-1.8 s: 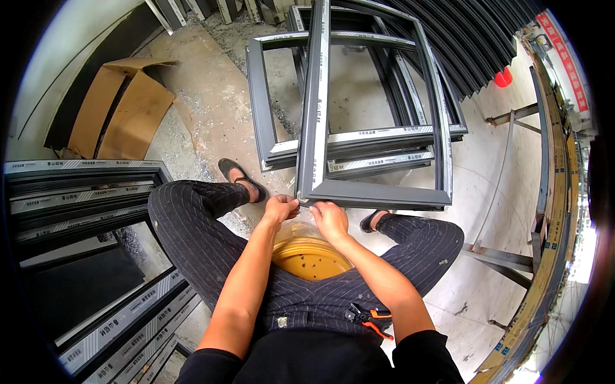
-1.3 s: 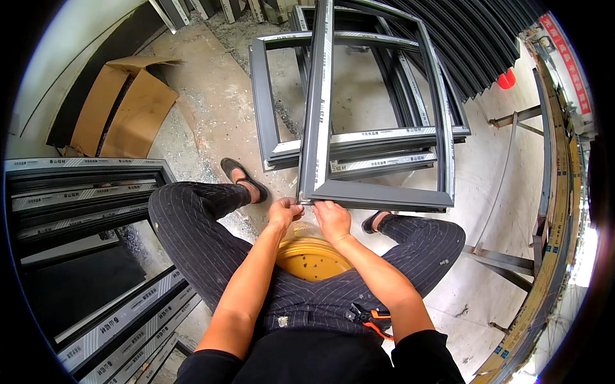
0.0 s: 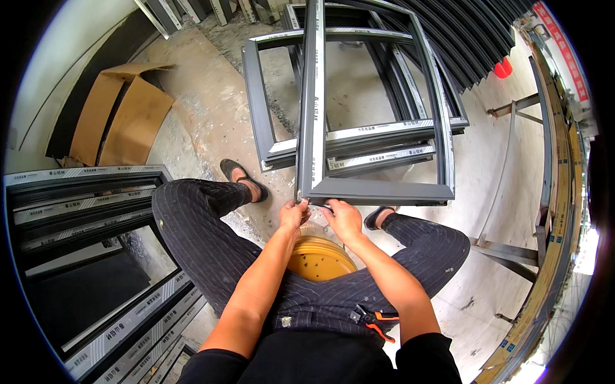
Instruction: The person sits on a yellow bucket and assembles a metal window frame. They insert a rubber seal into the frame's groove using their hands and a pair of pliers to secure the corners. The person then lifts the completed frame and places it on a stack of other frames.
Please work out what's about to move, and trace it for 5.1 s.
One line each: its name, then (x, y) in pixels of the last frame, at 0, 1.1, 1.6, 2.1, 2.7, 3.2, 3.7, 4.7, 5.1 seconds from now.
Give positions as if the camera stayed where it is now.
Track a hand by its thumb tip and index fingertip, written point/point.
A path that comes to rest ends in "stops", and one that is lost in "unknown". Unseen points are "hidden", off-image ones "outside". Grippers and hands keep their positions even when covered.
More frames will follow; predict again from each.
orange-handled pliers: (373, 320) (373, 320) (373, 320) (373, 320) (373, 320) (373, 320) (374, 321) (375, 269) (362, 249)
black rubber seal strip: (315, 205) (363, 205) (368, 202) (363, 202) (380, 249) (367, 232) (361, 229) (376, 241) (366, 231)
left hand: (307, 200)/(304, 203) (290, 193)/(290, 197) (287, 189)/(287, 197) (288, 191)/(289, 196) (379, 253)/(378, 245) (358, 238)/(355, 236) (356, 233)/(352, 233) (374, 245)/(371, 243) (364, 236)/(360, 235)
right hand: (325, 212)/(330, 205) (415, 215)/(417, 213) (414, 210)/(415, 207) (414, 208)/(415, 205) (387, 256)/(387, 250) (386, 285)/(393, 277) (377, 316)/(381, 307) (382, 275)/(375, 267) (367, 265)/(369, 259)

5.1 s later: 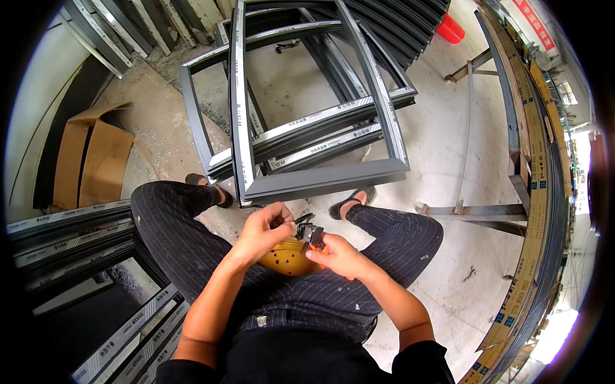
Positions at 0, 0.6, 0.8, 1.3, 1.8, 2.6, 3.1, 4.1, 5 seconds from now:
gray metal window frame: (313, 98) (313, 98) (313, 98) (313, 98) (313, 98) (314, 100) (313, 102) (311, 103) (309, 110)
orange-handled pliers: (315, 242) (313, 231) (321, 231) (380, 239) (345, 312) (349, 302) stops
black rubber seal strip: (296, 222) (299, 222) (305, 221) (334, 197) (293, 213) (309, 197) (306, 200) (319, 196) (326, 196)
left hand: (294, 227)/(290, 227) (295, 232)/(292, 230) (304, 231)/(300, 228) (335, 216)/(331, 212) (352, 219)/(352, 212) (260, 202)/(262, 204) (256, 203)/(255, 204) (284, 198)/(287, 198) (311, 196)/(310, 196)
right hand: (310, 256)/(313, 250) (307, 243)/(311, 237) (321, 239)/(328, 234) (383, 222)/(373, 222) (346, 301)/(348, 279) (353, 180)/(349, 188) (352, 182)/(352, 192) (352, 189)/(353, 191) (348, 188)/(348, 193)

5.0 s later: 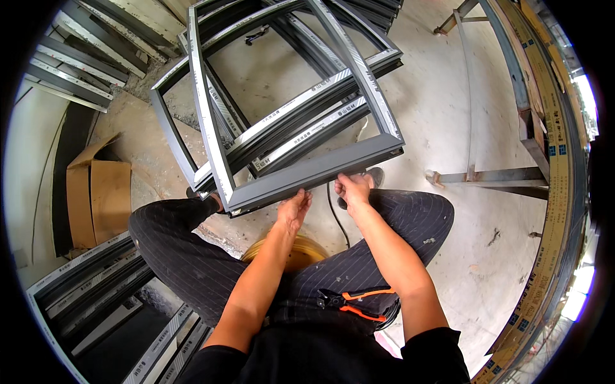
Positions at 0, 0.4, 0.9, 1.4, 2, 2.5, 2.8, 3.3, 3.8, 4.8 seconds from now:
left hand: (303, 190)/(303, 189) (313, 185)/(315, 187) (296, 190)/(297, 194) (256, 201)/(258, 207) (258, 200)/(261, 208) (257, 199)/(264, 206) stops
right hand: (340, 174)/(341, 179) (341, 174)/(340, 180) (342, 175)/(343, 180) (328, 177)/(329, 179) (318, 182)/(322, 182) (352, 168)/(349, 174) (347, 173)/(345, 177) (347, 170)/(347, 174) (352, 166)/(352, 169) (345, 171)/(344, 174)

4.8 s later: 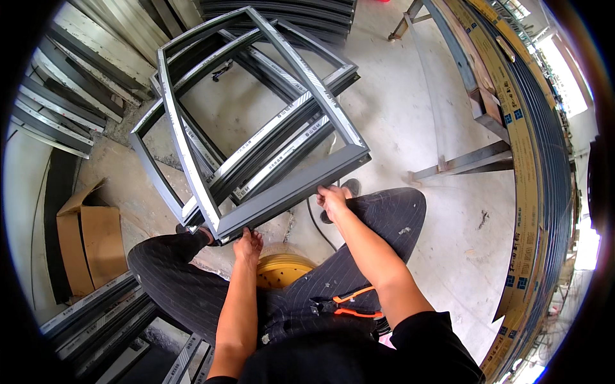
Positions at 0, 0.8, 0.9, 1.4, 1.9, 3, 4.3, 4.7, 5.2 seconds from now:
gray metal window frame: (255, 121) (254, 122) (252, 122) (255, 120) (254, 121) (250, 113) (226, 109) (193, 148) (164, 165)
left hand: (244, 227)/(252, 232) (244, 226)/(251, 231) (244, 226)/(252, 231) (244, 226)/(252, 232) (243, 226)/(251, 233) (226, 236)/(229, 240) (223, 231)/(229, 235) (183, 240)/(191, 225) (148, 242)/(156, 231)
right hand: (319, 187)/(319, 190) (313, 190)/(311, 191) (312, 191)/(310, 191) (307, 195)/(308, 196) (302, 197)/(303, 198) (318, 185)/(322, 186) (284, 182)/(303, 174) (196, 237)/(206, 217) (197, 177)/(220, 167)

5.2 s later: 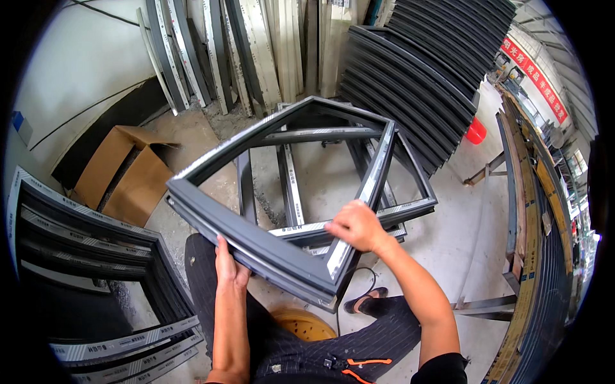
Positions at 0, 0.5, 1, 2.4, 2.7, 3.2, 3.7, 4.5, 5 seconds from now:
gray metal window frame: (293, 197) (262, 190) (239, 187) (227, 174) (221, 180) (216, 177) (195, 160) (142, 193) (71, 234)
left hand: (221, 237)/(231, 232) (171, 221)/(184, 220) (136, 204)/(132, 196) (205, 193)/(200, 208) (191, 212)/(193, 224) (186, 223)/(191, 234) (182, 256)/(192, 262) (116, 274)/(135, 268) (113, 299)/(113, 285)
right hand: (329, 228)/(341, 230) (251, 214)/(269, 227) (184, 240)/(202, 246) (349, 158)/(333, 157) (314, 153)/(301, 154) (296, 147)/(283, 150) (208, 197)/(217, 177) (125, 283)/(118, 252) (99, 326)/(88, 288)

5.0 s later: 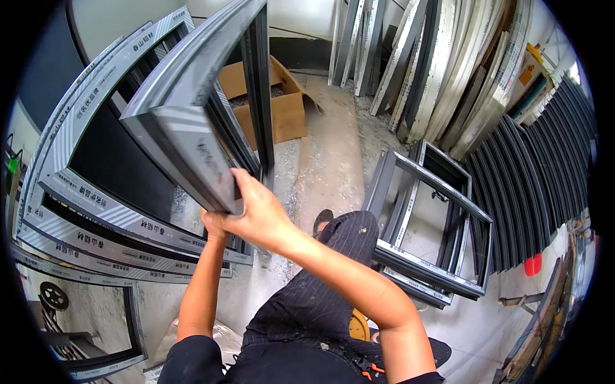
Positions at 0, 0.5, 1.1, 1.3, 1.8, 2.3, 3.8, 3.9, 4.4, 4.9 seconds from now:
gray metal window frame: (216, 110) (233, 148) stops
orange-handled pliers: (371, 370) (371, 370) (362, 378) (394, 364) (408, 319) (406, 320) (384, 319) (384, 319) (391, 318) (385, 316)
left hand: (207, 195)/(216, 183) (286, 242)/(284, 233) (385, 253)/(384, 248) (378, 256)/(374, 252) (367, 261)/(361, 255) (364, 251)/(369, 240) (361, 256)/(355, 247) (365, 253)/(360, 245) (391, 261)/(387, 252) (385, 258)/(381, 248)
right hand: (213, 217)/(230, 174) (371, 303)/(374, 297) (349, 372)/(356, 361) (392, 355)/(393, 344) (412, 314)/(410, 313) (408, 311)/(406, 313) (378, 320)/(381, 320) (378, 319)/(381, 320) (385, 318)/(392, 318) (376, 319)/(379, 317)

